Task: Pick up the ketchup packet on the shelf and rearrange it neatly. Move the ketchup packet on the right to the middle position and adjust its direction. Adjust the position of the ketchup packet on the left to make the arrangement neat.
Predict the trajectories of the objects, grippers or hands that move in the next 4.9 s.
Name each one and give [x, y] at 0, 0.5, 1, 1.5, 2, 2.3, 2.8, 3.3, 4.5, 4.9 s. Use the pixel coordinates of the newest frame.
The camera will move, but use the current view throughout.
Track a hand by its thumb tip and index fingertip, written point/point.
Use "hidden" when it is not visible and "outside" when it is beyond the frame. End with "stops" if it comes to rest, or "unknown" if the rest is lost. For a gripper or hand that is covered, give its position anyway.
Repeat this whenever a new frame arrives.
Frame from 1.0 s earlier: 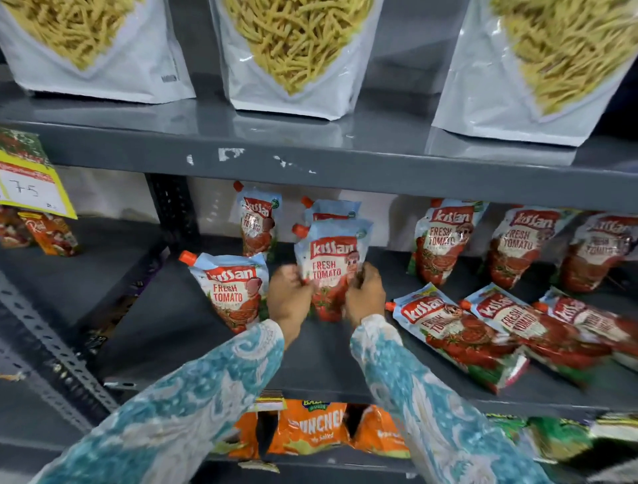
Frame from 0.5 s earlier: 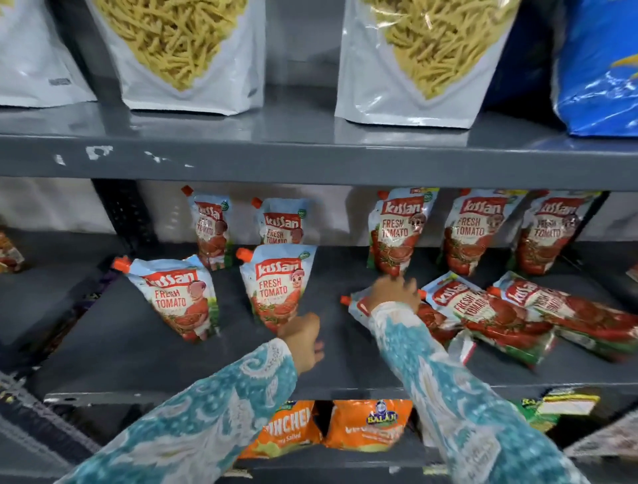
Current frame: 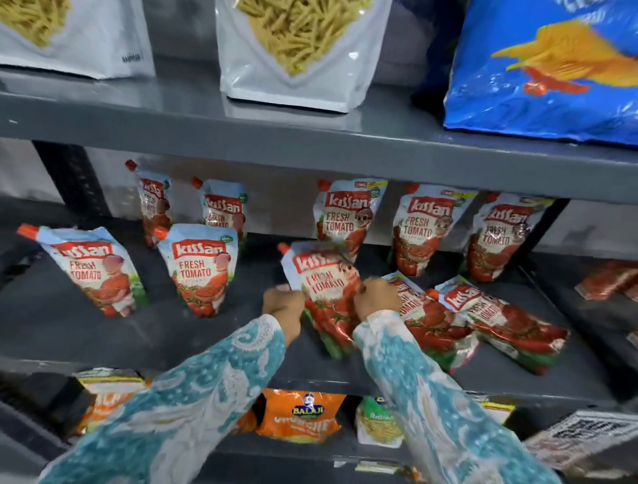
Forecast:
large Kissan ketchup pouch: [327, 293] [327, 279] stops
large Kissan ketchup pouch: [429, 321] [429, 321] [406, 307] [431, 281] [449, 282] [449, 282] [449, 282] [449, 282] [448, 289] [451, 291]
large Kissan ketchup pouch: [501, 322] [501, 322] [501, 322] [501, 322] [478, 317] [505, 281] [526, 289] [530, 291] [534, 300] [534, 300]
left hand: [304, 283]/[304, 282] [325, 314]/[305, 329] [396, 304]/[390, 299] [400, 273]/[384, 274] [483, 321]/[488, 321] [511, 286]/[491, 284] [548, 263]/[539, 267] [564, 254]/[565, 272] [433, 251]/[436, 276] [368, 275]/[354, 289]
right hand: [363, 288]/[365, 287] [363, 295]/[364, 300] [439, 301]/[445, 300] [440, 305]/[439, 309] [513, 306]/[512, 303] [562, 295]/[554, 292] [573, 268]/[554, 264] [570, 268]/[557, 269] [477, 264]/[459, 262] [476, 301]/[460, 304]

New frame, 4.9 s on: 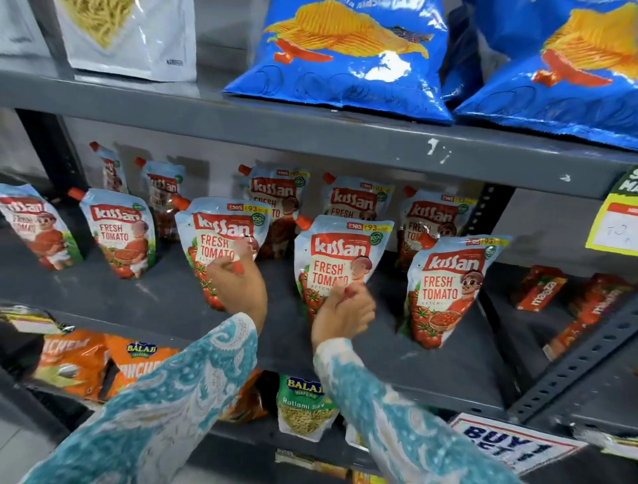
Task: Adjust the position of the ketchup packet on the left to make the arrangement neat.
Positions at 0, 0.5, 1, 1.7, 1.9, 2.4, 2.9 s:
small Kissan ketchup pouch: [122, 234] [122, 234] [122, 234] [122, 234] [137, 233] [119, 236] [114, 236]
left hand: [240, 242]/[236, 258] [206, 205]/[211, 218] [205, 213]/[212, 231] [83, 206]/[87, 224] [90, 196]/[119, 230] [80, 211]/[90, 232] outside/[31, 211]
right hand: [343, 279]/[343, 286] [267, 228]/[260, 222] [271, 231]/[261, 224] [139, 227]/[148, 240] [150, 213]/[154, 225] [134, 219]/[151, 232] [60, 205]/[74, 214]

